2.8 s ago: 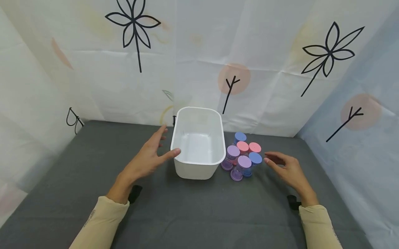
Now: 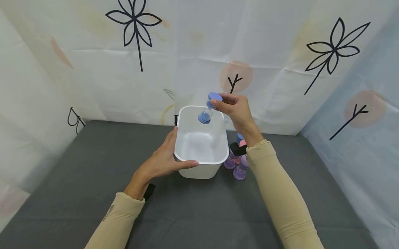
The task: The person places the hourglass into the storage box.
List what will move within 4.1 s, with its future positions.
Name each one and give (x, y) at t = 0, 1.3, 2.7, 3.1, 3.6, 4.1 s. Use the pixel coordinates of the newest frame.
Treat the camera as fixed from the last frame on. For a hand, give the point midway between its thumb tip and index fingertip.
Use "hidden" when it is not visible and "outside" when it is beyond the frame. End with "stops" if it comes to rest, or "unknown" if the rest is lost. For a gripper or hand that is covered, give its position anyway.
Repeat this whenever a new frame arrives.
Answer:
blue hourglass: (209, 109) (190, 118) (190, 131) stops
right hand: (213, 99) (190, 109) (189, 120) (196, 110) (229, 127) (264, 142)

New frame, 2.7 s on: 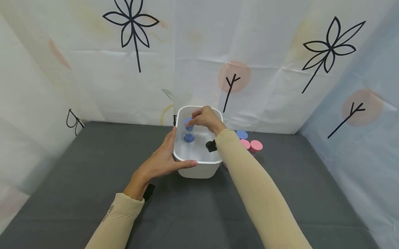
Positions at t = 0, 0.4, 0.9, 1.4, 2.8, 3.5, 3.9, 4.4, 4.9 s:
pink hourglass: (254, 149) (254, 149) (254, 149) (254, 149) (264, 142) (262, 137) (238, 122) (207, 113) (200, 112)
right hand: (188, 120) (194, 110) (227, 126) (262, 141) (267, 138) (269, 131) (242, 113) (205, 102) (198, 101)

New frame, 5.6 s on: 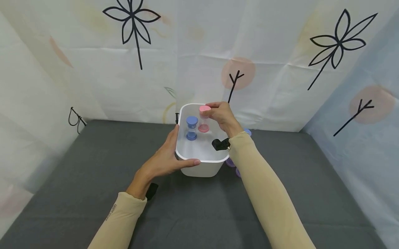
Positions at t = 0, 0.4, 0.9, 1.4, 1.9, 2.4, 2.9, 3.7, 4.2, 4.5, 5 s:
pink hourglass: (204, 119) (206, 124) (205, 129) stops
purple hourglass: (239, 172) (239, 172) (239, 172) (239, 172) (239, 172) (239, 172) (239, 172) (248, 165) (252, 159) (256, 147) (223, 124)
right hand: (202, 111) (202, 117) (201, 123) (202, 119) (200, 106) (216, 110) (245, 136) (247, 161) (252, 154) (256, 140) (224, 116)

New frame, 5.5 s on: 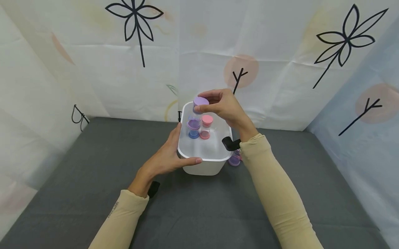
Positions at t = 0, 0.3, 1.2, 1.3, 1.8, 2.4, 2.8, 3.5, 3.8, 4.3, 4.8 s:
purple hourglass: (198, 114) (194, 121) (195, 134) stops
right hand: (196, 104) (191, 112) (190, 127) (190, 128) (189, 131) (189, 125) (194, 114) (237, 126) (253, 131) (256, 138) (250, 143)

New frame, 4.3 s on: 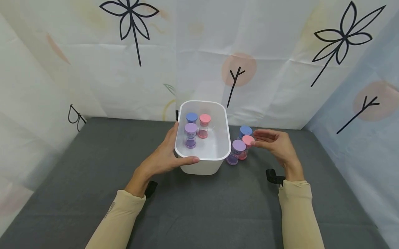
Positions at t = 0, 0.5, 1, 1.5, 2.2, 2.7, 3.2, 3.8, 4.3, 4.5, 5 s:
pink hourglass: (246, 147) (246, 147) (248, 147) (248, 150) (262, 140) (242, 134) (195, 136) (190, 145) stops
right hand: (254, 138) (247, 142) (249, 143) (250, 144) (267, 131) (252, 126) (198, 130) (187, 140) stops

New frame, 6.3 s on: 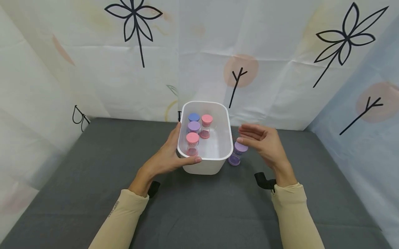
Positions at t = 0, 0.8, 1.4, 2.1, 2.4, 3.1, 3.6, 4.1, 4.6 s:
purple hourglass: (238, 154) (238, 153) (238, 153) (238, 151) (238, 150) (253, 137) (250, 134) (234, 136) (202, 138)
right hand: (239, 133) (240, 147) (239, 148) (240, 146) (240, 145) (260, 134) (259, 130) (242, 131) (204, 132)

